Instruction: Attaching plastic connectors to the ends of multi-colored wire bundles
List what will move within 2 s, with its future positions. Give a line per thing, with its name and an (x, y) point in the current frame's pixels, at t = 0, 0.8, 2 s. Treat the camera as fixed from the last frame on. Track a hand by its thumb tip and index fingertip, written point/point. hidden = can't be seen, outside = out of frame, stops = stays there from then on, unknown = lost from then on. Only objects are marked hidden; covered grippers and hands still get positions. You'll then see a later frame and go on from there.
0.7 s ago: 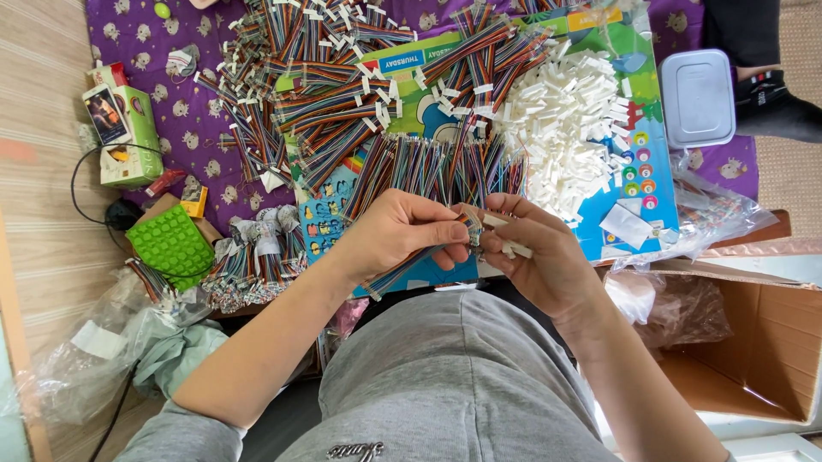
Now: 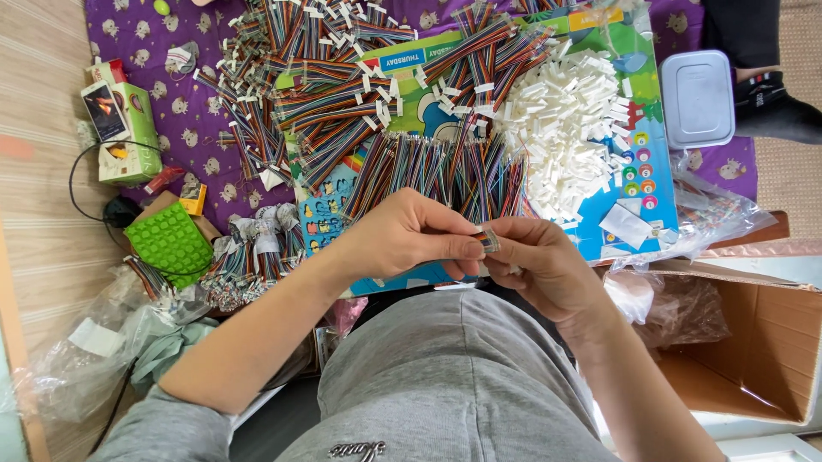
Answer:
multi-colored wire bundle: (430, 254) (410, 256) (407, 259)
left hand: (483, 253)/(488, 252) (473, 260)/(476, 263) (467, 263)/(471, 267)
right hand: (488, 244)/(478, 238) (501, 253)/(491, 237) (489, 261)/(482, 245)

